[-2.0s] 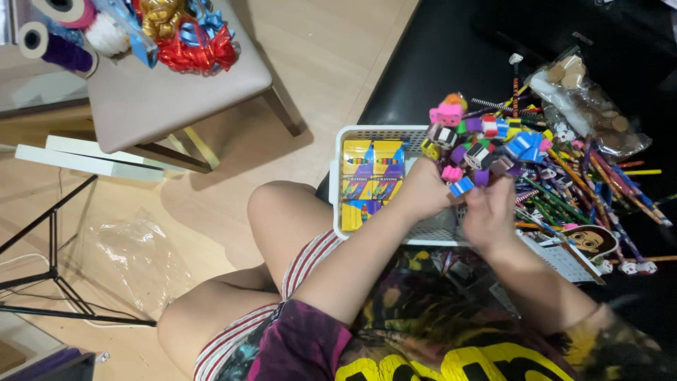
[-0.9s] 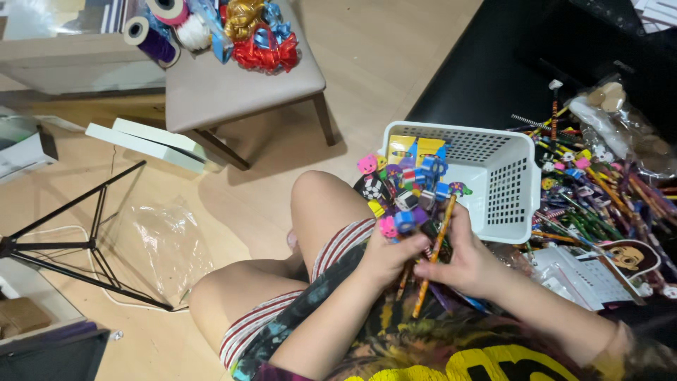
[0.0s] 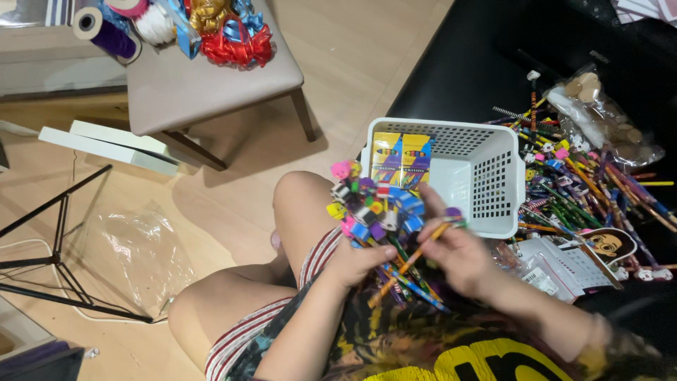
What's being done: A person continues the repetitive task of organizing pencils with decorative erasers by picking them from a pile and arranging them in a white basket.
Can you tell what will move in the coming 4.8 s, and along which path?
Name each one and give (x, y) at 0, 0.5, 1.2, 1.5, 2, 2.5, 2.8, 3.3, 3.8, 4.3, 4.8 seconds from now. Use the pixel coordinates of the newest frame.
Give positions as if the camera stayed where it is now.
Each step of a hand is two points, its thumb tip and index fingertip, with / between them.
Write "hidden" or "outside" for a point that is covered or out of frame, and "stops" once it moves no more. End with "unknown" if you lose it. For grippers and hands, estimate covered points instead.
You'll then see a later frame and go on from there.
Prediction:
bundle of pencils with decorative erasers: (376, 224) (334, 221) (334, 226) (337, 224) (337, 220) (348, 219) (365, 217) (348, 218) (351, 224) (348, 221) (359, 214)
orange pencil with purple eraser: (413, 259) (484, 148) (466, 145) stops
small blue eraser: hidden (432, 197) hidden hidden hidden hidden (461, 226) (461, 201) (461, 184) (462, 172) (424, 200)
pale patterned pencil with blue eraser: hidden hidden hidden hidden hidden hidden hidden (513, 163) (460, 152) stops
blue patterned pencil without eraser: (413, 286) (393, 271) hidden hidden hidden hidden hidden (393, 266) (393, 271) (391, 267) (389, 264)
left hand: (402, 256)/(393, 219) (353, 240)/(297, 182) (361, 250)/(349, 220) (364, 247)/(352, 218) (365, 244)/(355, 217) (367, 244)/(360, 214) (387, 243)/(383, 219) (376, 240)/(374, 222) (380, 247)/(370, 224) (377, 243)/(367, 220) (389, 238)/(381, 213)
right hand: (431, 239)/(417, 237) (500, 136)/(488, 145) (432, 167)/(433, 160) (430, 184)/(421, 160) (427, 209)/(428, 200) (480, 236)/(481, 248) (439, 253)/(433, 226) (567, 158)/(567, 147) (478, 147)/(482, 149) (466, 159)/(460, 170) (407, 214)/(403, 191)

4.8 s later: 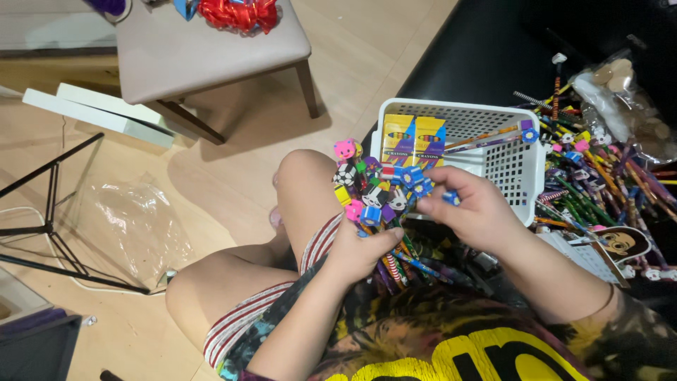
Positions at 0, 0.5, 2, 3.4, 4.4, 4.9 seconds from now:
bundle of pencils with decorative erasers: (374, 206) (371, 208) (363, 210) stops
bunch of blue pencils with blue erasers: (416, 188) (468, 199) (480, 130) (483, 134) (493, 133) (510, 128)
left hand: (405, 234)/(398, 207) (398, 237)/(397, 222) (392, 235)/(392, 223) (390, 235)/(393, 225) (390, 237)/(384, 217) (392, 236)/(386, 217)
right hand: (425, 209)/(421, 183) (511, 176)/(509, 163) (519, 121)/(541, 104) (505, 136)/(554, 103) (465, 160)/(464, 148) (484, 161)/(484, 153)

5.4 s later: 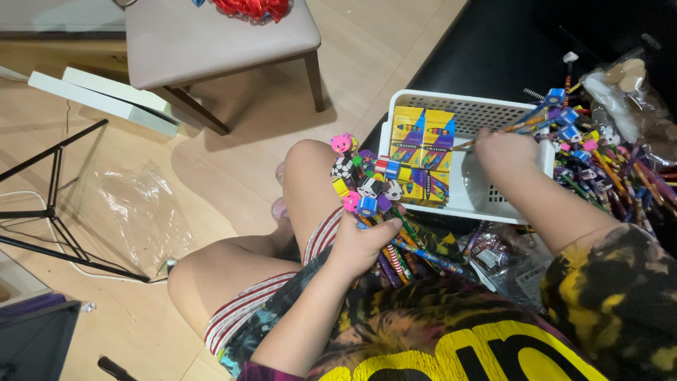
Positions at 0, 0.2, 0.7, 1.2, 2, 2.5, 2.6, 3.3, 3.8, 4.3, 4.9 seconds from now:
bundle of pencils with decorative erasers: (370, 201) (371, 202) (369, 201) (369, 201) (370, 200) (375, 198) (382, 197) (416, 188) (370, 181) (379, 198) (385, 196)
bunch of blue pencils with blue erasers: (520, 123) (518, 124) (518, 123) (513, 125) (497, 126) (504, 122) stops
bunch of yellow and pink pencils: hidden hidden hidden hidden hidden hidden hidden (466, 187) (587, 166) (504, 147) (502, 145)
left hand: (400, 227)/(396, 207) (401, 228)/(395, 208) (399, 227)/(393, 208) (399, 228)/(394, 208) (400, 225)/(402, 215) (404, 224)/(406, 212) (409, 226)/(405, 205) (443, 214)/(441, 190) (402, 199)/(403, 193) (412, 227)/(418, 221) (419, 222)/(420, 214)
right hand: (502, 161)/(496, 144) (500, 156)/(498, 148) (494, 154)/(494, 150) (484, 150)/(480, 135) (537, 114)/(540, 104) (504, 135)/(491, 121) (459, 167)/(436, 156) (469, 167)/(467, 167) outside/(661, 154) (520, 140)/(532, 137) (560, 129)/(598, 116)

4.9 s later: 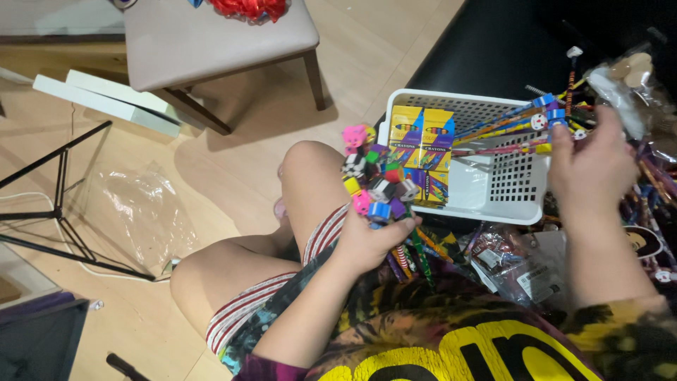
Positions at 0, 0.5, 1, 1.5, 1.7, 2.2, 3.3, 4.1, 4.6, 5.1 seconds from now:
bundle of pencils with decorative erasers: (381, 199) (416, 198) (414, 199) (367, 194) (339, 193) (361, 198) (359, 226) (348, 225) (359, 225) (362, 229)
small blue eraser: hidden (480, 189) (485, 195) (547, 189) hidden hidden hidden hidden hidden hidden
green pencil with red and green eraser: hidden (440, 220) (450, 230) (492, 227) (593, 178) (527, 196) (460, 239) (446, 222) (443, 220) (438, 238)
orange pencil with white eraser: hidden hidden hidden (464, 218) (418, 209) (430, 225) (424, 240) (411, 236) (410, 234) (407, 253)
left hand: (415, 225)/(416, 217) (450, 236)/(435, 202) (449, 239)/(437, 205) (409, 217)/(385, 182) (372, 210)/(371, 202) (396, 223)/(378, 193) (398, 240)/(393, 235) (383, 242)/(378, 238) (395, 239)/(392, 234) (398, 244)/(397, 240)
right hand: (561, 128)/(601, 114) (443, 210)/(433, 159) (445, 210)/(442, 169) (508, 198)/(519, 168) (658, 141)/(674, 111) (550, 161)/(562, 139) (448, 206)/(451, 196) (440, 207)/(434, 196) (431, 210)/(427, 199) (422, 241)/(414, 230)

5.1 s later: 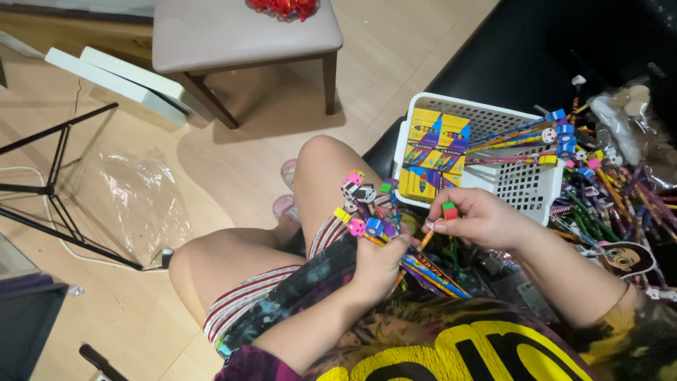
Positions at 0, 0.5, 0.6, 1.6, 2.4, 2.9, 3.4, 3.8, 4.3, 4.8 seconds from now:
bundle of pencils with decorative erasers: (376, 222) (382, 216) (382, 215) (379, 209) (326, 205) (389, 202) (381, 200) (369, 199) (364, 200) (361, 201)
green pencil with red and green eraser: (453, 233) (624, 124) (589, 119) (504, 136) (504, 136) (504, 136) (504, 136) (504, 136) hidden hidden
orange pencil with white eraser: (422, 246) (431, 240) (432, 239) (438, 237) (499, 154) (497, 147) (497, 147) hidden hidden hidden
pair of dark pencils with purple and green erasers: hidden hidden hidden hidden (347, 207) (405, 211) (447, 213) (566, 128) (518, 140) (503, 135)
blue patterned pencil without eraser: hidden hidden hidden hidden (389, 259) (423, 257) (417, 253) (410, 254) stops
left hand: (410, 240)/(409, 236) (413, 237)/(414, 235) (414, 237)/(414, 235) (410, 229)/(404, 219) (357, 223)/(354, 218) (421, 229)/(420, 239) (414, 221)/(421, 223) (401, 219)/(398, 215) (397, 219)/(394, 216) (394, 220)/(387, 220)
right hand: (436, 236)/(429, 226) (610, 119)/(626, 101) (596, 114)/(611, 105) (456, 237)/(449, 220) (524, 158)/(548, 141) (484, 181)/(483, 161) (473, 201)/(486, 173) (616, 107)/(635, 107) (558, 127)/(578, 137) (536, 116)/(550, 115)

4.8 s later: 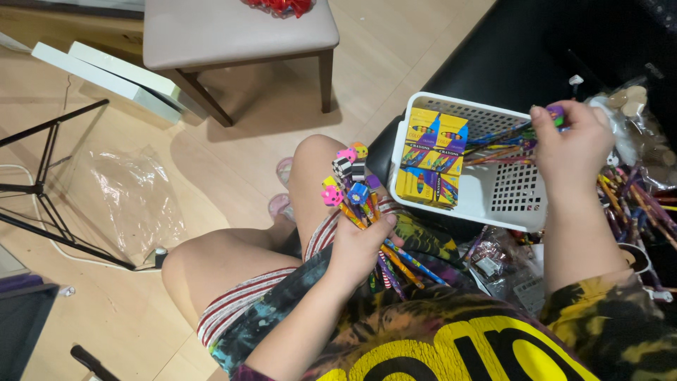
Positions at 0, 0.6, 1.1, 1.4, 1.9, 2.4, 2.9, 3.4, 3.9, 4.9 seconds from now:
bundle of pencils with decorative erasers: (361, 201) (362, 200) (361, 201) (362, 201) (361, 202) (370, 203) (360, 202) (356, 204) (364, 211) (384, 223)
blue patterned pencil without eraser: (405, 255) (406, 255) (406, 256) (406, 255) (406, 256) (413, 255) (393, 241) (396, 241) (423, 221) (430, 233)
left hand: (394, 221)/(387, 221) (394, 220)/(389, 216) (393, 221)/(388, 220) (394, 222)/(388, 220) (393, 222)/(387, 219) (404, 225)/(398, 228) (378, 208)/(393, 221) (383, 218)/(386, 217) (400, 230)/(399, 232) (421, 254)/(417, 261)
right hand: (538, 115)/(552, 115) (521, 163)/(542, 128) (537, 136)/(535, 118) (539, 132)/(547, 119) (546, 142)/(548, 135) (564, 131)/(566, 128) (400, 261)/(401, 237) (400, 246)/(395, 234) (439, 198)/(430, 169) (479, 194)/(481, 179)

